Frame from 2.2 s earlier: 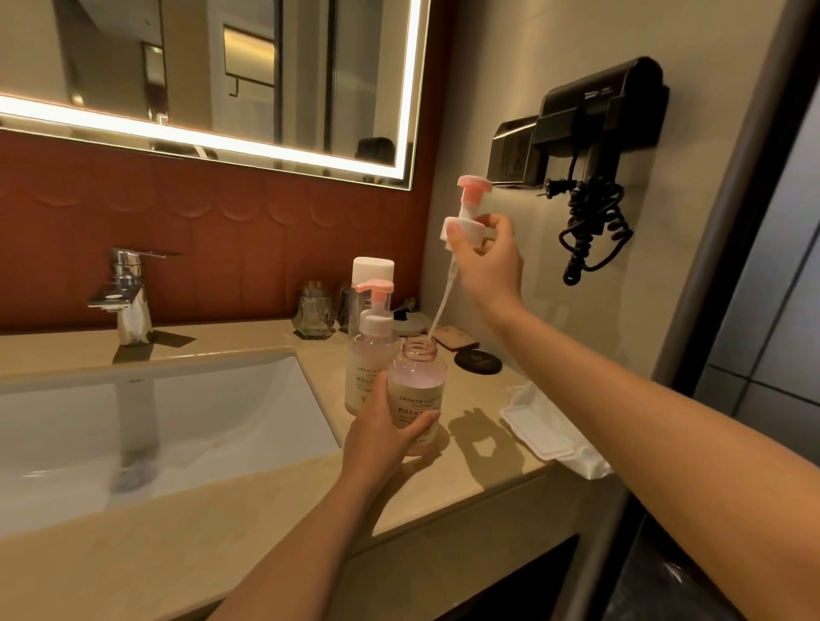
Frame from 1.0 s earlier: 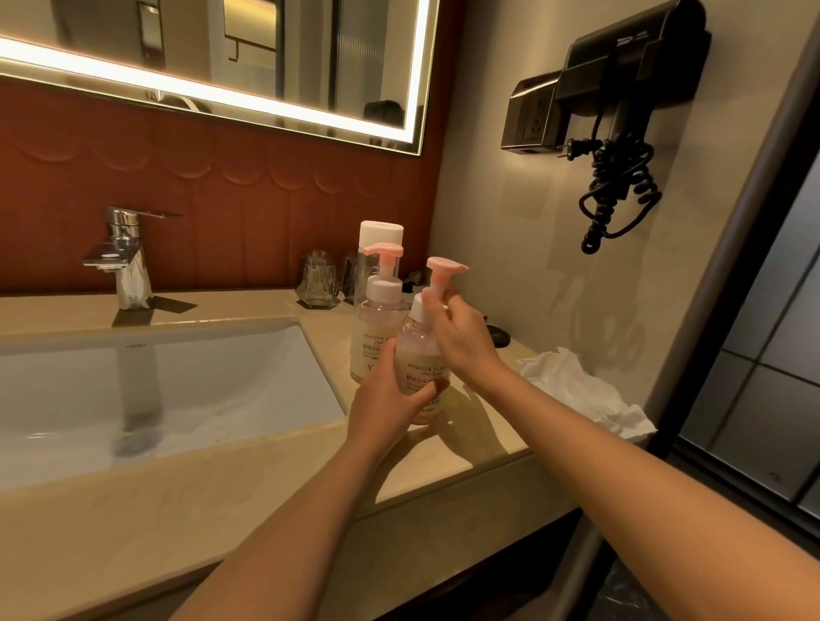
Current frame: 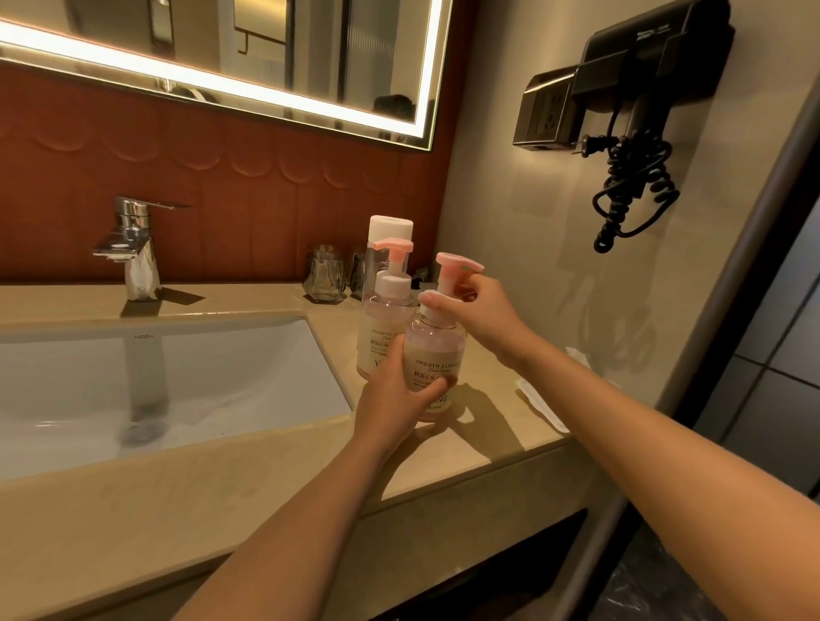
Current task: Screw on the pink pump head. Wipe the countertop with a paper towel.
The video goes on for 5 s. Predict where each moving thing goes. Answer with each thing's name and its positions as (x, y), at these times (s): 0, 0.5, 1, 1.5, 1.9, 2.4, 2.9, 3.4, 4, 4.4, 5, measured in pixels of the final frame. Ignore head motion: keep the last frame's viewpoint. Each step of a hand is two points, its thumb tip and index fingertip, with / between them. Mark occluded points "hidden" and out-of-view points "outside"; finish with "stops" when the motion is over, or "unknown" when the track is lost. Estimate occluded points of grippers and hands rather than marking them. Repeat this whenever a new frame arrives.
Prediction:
pink pump head: (446, 282) (446, 282) (443, 282) (443, 281) (443, 282) (443, 279) (445, 283) (442, 283) (440, 284) (433, 284) (469, 276)
pink soap bottle: (432, 362) (432, 363) (431, 362) (430, 362) (430, 362) (427, 361) (429, 362) (428, 363) (426, 362) (421, 362) (457, 344)
pink soap bottle with pump: (384, 330) (384, 330) (384, 330) (384, 330) (384, 330) (384, 330) (384, 330) (384, 330) (384, 330) (383, 320) (435, 306)
left hand: (450, 375)/(416, 329) (452, 376)/(421, 333) (451, 376)/(419, 329) (451, 376)/(418, 331) (449, 375)/(417, 333) (446, 374)/(411, 329) (448, 376)/(414, 330) (450, 376)/(413, 329) (448, 374)/(412, 331) (442, 369)/(396, 329) (477, 354)/(443, 324)
right hand: (420, 290)/(439, 273) (427, 298)/(438, 276) (429, 287)/(442, 287) (424, 288)/(445, 285) (425, 291)/(448, 294) (429, 288)/(438, 282) (413, 290)/(434, 275) (419, 288)/(443, 281) (417, 306)/(436, 288) (452, 287)/(464, 288) (566, 394)/(575, 395)

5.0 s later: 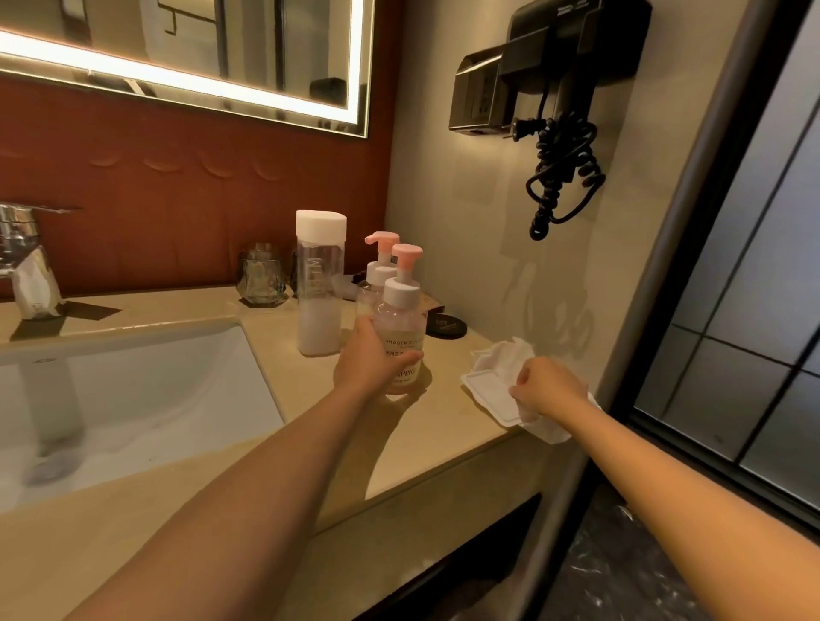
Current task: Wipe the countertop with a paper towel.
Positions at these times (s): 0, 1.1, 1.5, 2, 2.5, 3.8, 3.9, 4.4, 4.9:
white paper towel: (519, 378) (439, 436) (447, 448) (406, 380) (356, 437) (356, 438) (356, 442) (354, 423) (329, 398)
left hand: (419, 352)/(383, 322) (402, 417)/(389, 411) (436, 438)/(426, 434) (364, 369)/(365, 360) (326, 396)/(321, 383) (293, 381)/(298, 374) (317, 387)/(321, 380) (332, 416)/(322, 416) (305, 364)/(302, 360)
right hand: (512, 385)/(521, 385) (455, 391)/(453, 378) (468, 402)/(457, 392) (451, 343)/(448, 350) (406, 404)/(404, 394) (395, 381)/(397, 383) (382, 387)/(386, 385) (364, 450)/(375, 406) (340, 416)/(356, 394)

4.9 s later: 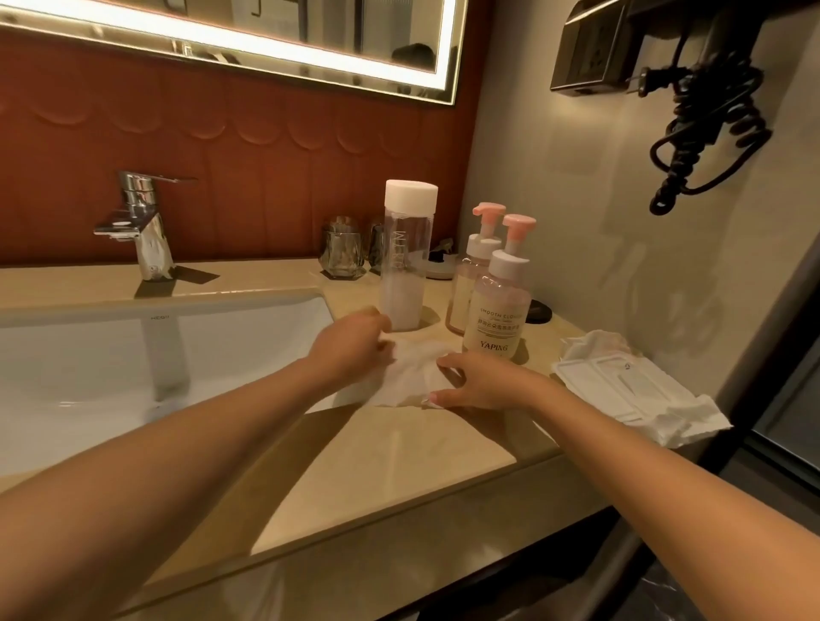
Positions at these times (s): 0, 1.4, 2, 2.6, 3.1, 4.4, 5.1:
white paper towel: (411, 374) (411, 401) (190, 488) outside outside outside outside
left hand: (389, 338)/(385, 334) (376, 383)/(374, 389) (140, 477)/(137, 486) outside outside outside outside
right hand: (424, 394)/(438, 372) (417, 431)/(438, 412) (192, 541)/(248, 501) outside outside outside outside

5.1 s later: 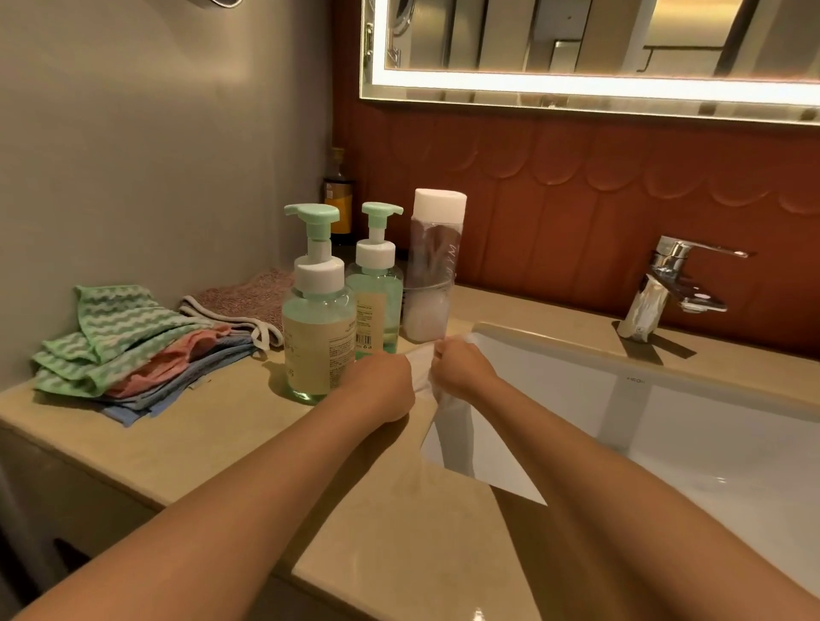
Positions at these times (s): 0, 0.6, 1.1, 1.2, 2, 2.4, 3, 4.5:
white paper towel: (423, 368) (417, 363) (408, 385) (399, 398) (240, 463) (357, 525) outside hidden
left hand: (399, 375)/(396, 375) (401, 370)/(409, 363) (394, 396)/(399, 381) (384, 407)/(394, 392) (206, 477)/(215, 423) (322, 535)/(346, 464) outside unknown
right hand: (437, 365)/(435, 360) (410, 337)/(440, 329) (408, 374)/(417, 375) (399, 387)/(412, 383) (254, 488)/(302, 455) (374, 571)/(415, 522) outside unknown

